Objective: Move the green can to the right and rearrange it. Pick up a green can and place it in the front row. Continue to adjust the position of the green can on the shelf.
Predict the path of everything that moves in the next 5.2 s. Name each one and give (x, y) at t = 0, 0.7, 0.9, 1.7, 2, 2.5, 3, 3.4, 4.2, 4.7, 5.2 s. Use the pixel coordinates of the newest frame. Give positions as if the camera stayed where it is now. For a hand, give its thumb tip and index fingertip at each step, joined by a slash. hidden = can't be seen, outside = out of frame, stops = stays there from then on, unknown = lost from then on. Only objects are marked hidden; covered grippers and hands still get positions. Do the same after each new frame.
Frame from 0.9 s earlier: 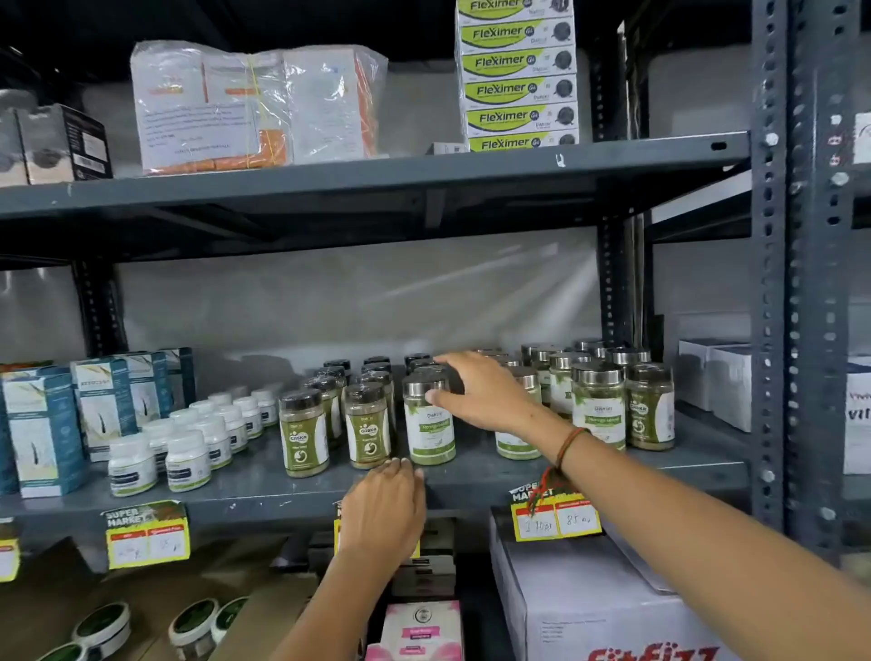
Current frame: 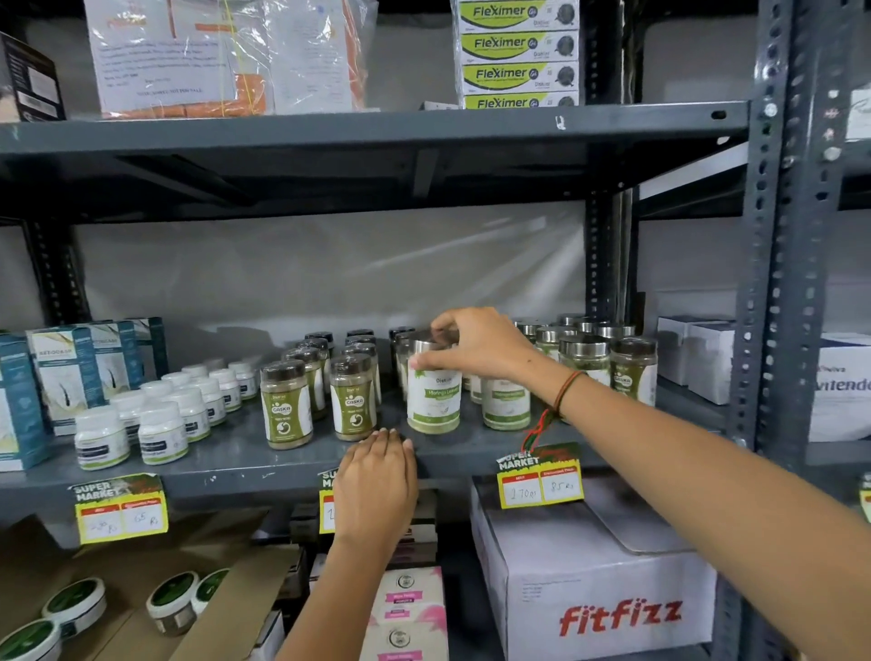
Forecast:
silver-lidded jar with white and green label: (433, 386) (691, 380) (697, 383) (691, 383) stops
dark-lidded jar with olive green label: (634, 375) (634, 375) (634, 375) (634, 375) (634, 375) (631, 377) (618, 294) (480, 294) (419, 390) stops
right hand: (406, 359)/(442, 344) (639, 345)/(673, 330) (646, 349)/(689, 338) (642, 350)/(698, 338) (635, 329)/(648, 293) (607, 368)/(624, 340) (593, 302)/(611, 263) (471, 292)/(476, 257) (410, 386)/(397, 350) (423, 359)/(422, 315) (599, 329)/(605, 308)

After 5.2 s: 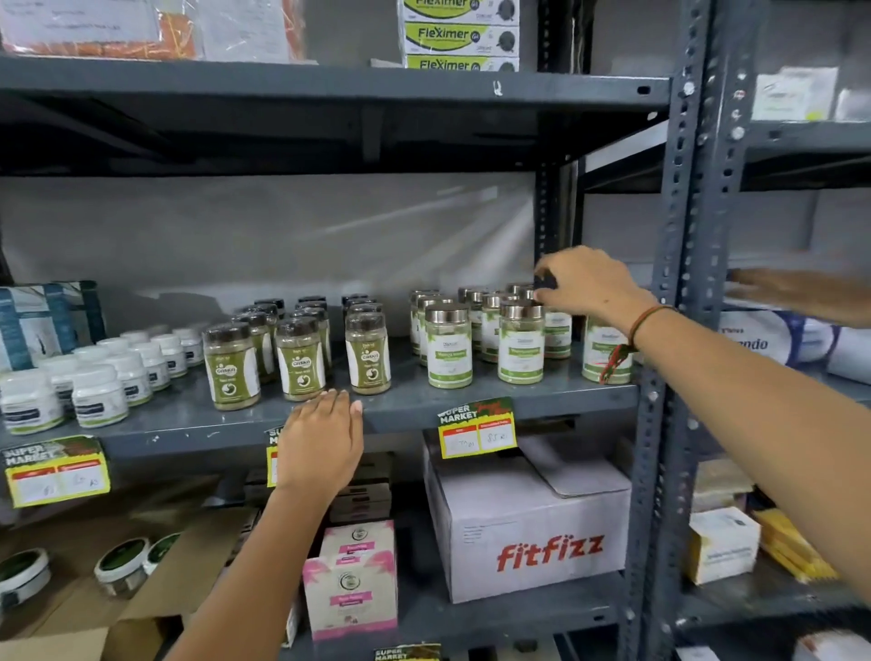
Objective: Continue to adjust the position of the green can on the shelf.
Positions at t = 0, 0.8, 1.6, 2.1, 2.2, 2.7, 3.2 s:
silver-lidded jar with white and green label: (607, 346) (592, 340) (587, 339) stops
right hand: (535, 293)/(542, 274) (571, 318)/(578, 302) (551, 302)/(561, 284) (502, 324)/(510, 295) (502, 326)/(510, 296) (487, 310)/(500, 275) (355, 332)/(359, 296)

